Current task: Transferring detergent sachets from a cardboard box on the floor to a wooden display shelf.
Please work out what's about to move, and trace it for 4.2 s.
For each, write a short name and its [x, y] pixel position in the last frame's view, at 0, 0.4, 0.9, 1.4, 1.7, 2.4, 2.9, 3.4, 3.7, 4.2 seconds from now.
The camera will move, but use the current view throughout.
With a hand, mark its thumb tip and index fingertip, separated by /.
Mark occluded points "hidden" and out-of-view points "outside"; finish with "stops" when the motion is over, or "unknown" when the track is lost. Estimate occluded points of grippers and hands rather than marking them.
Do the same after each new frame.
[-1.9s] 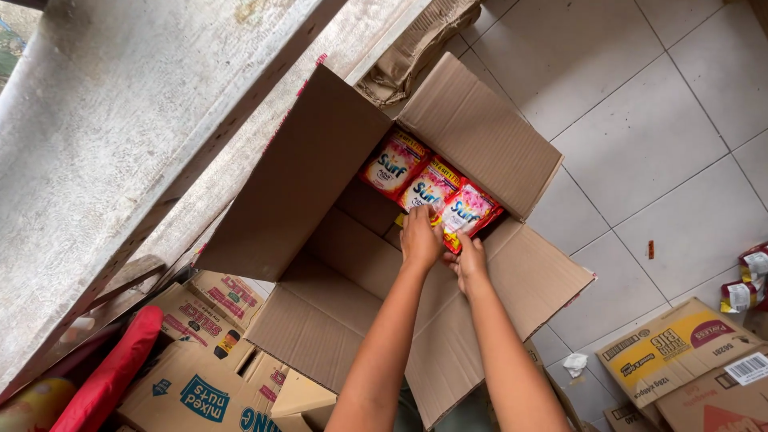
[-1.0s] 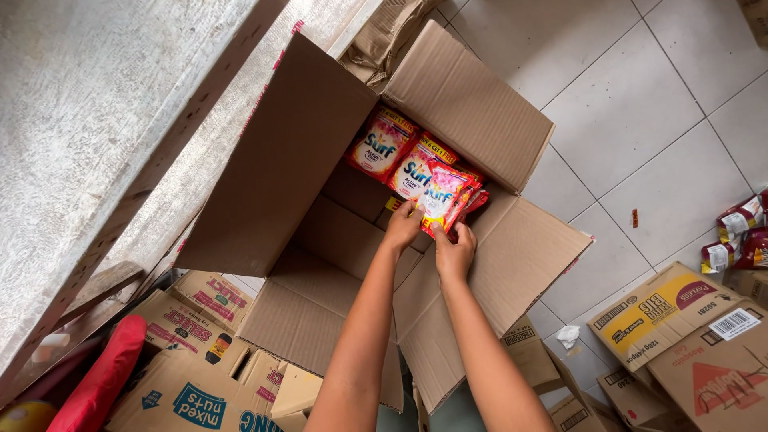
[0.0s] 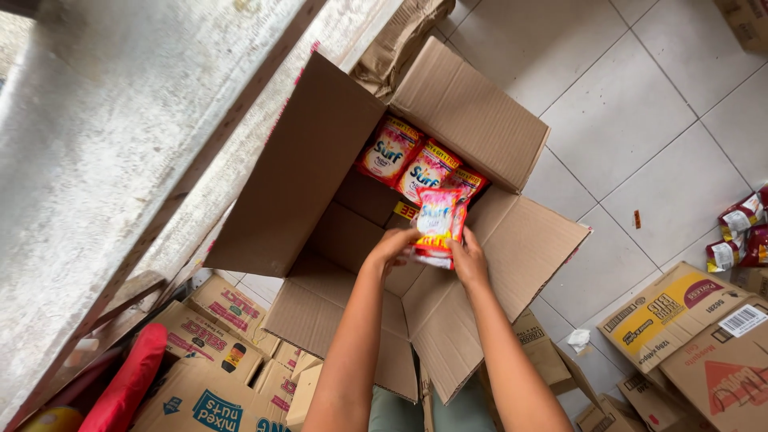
bundle of red Surf detergent sachets: [438, 223] [411, 287] [370, 416] hidden hidden hidden hidden hidden hidden hidden
left hand: [420, 234]/[417, 238] [403, 315]/[403, 309] outside unknown
right hand: [451, 236]/[459, 221] [441, 300]/[438, 277] outside/[447, 367] unknown

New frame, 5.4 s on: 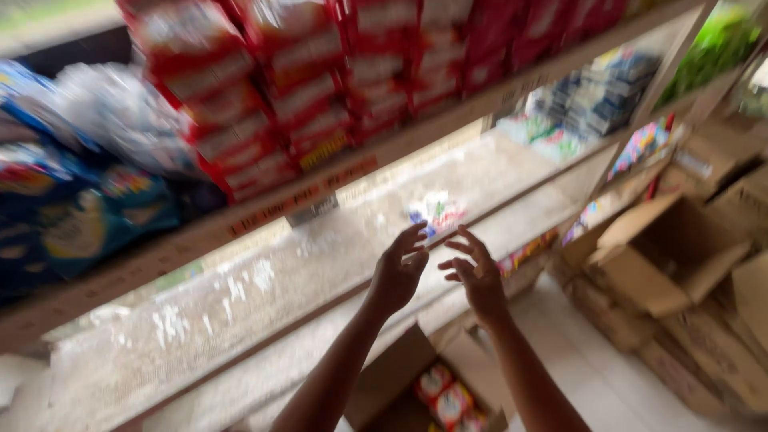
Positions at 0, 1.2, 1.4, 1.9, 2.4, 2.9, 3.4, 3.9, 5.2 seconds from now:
bundle of red Surf detergent sachets: [452, 404] [446, 406] [445, 409] [447, 418] outside outside [378, 401] hidden outside
left hand: [426, 253]/[421, 223] [435, 416]/[431, 400] [435, 417]/[428, 402] [434, 421]/[429, 414] outside outside outside/[366, 423] [278, 193]/[268, 181] outside
right hand: [455, 262]/[461, 230] [445, 422]/[448, 420] [446, 425]/[453, 424] outside outside outside [435, 409]/[435, 386] [408, 154]/[398, 126] outside

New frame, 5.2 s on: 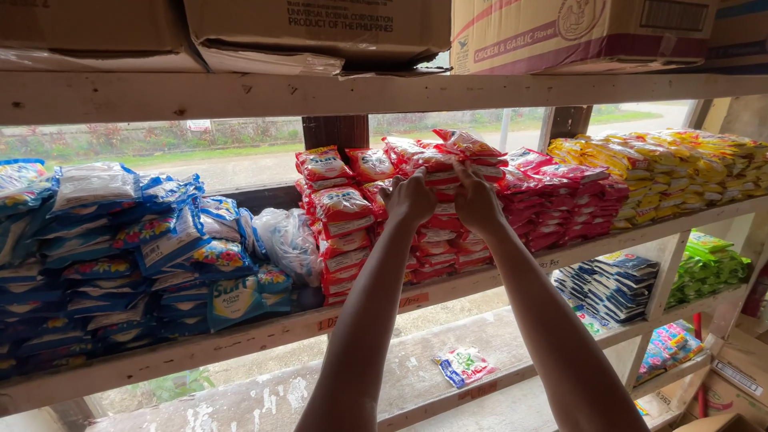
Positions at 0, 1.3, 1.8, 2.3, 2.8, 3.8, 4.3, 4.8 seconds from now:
bundle of red Surf detergent sachets: [422, 161] hidden hidden hidden hidden hidden [445, 145] [445, 145]
bundle of red Surf detergent sachets: outside outside outside outside outside outside outside [412, 358]
left hand: [429, 189]/[422, 166] outside/[450, 417] outside outside outside outside unknown
right hand: [461, 191]/[456, 157] outside/[491, 429] outside outside outside outside unknown

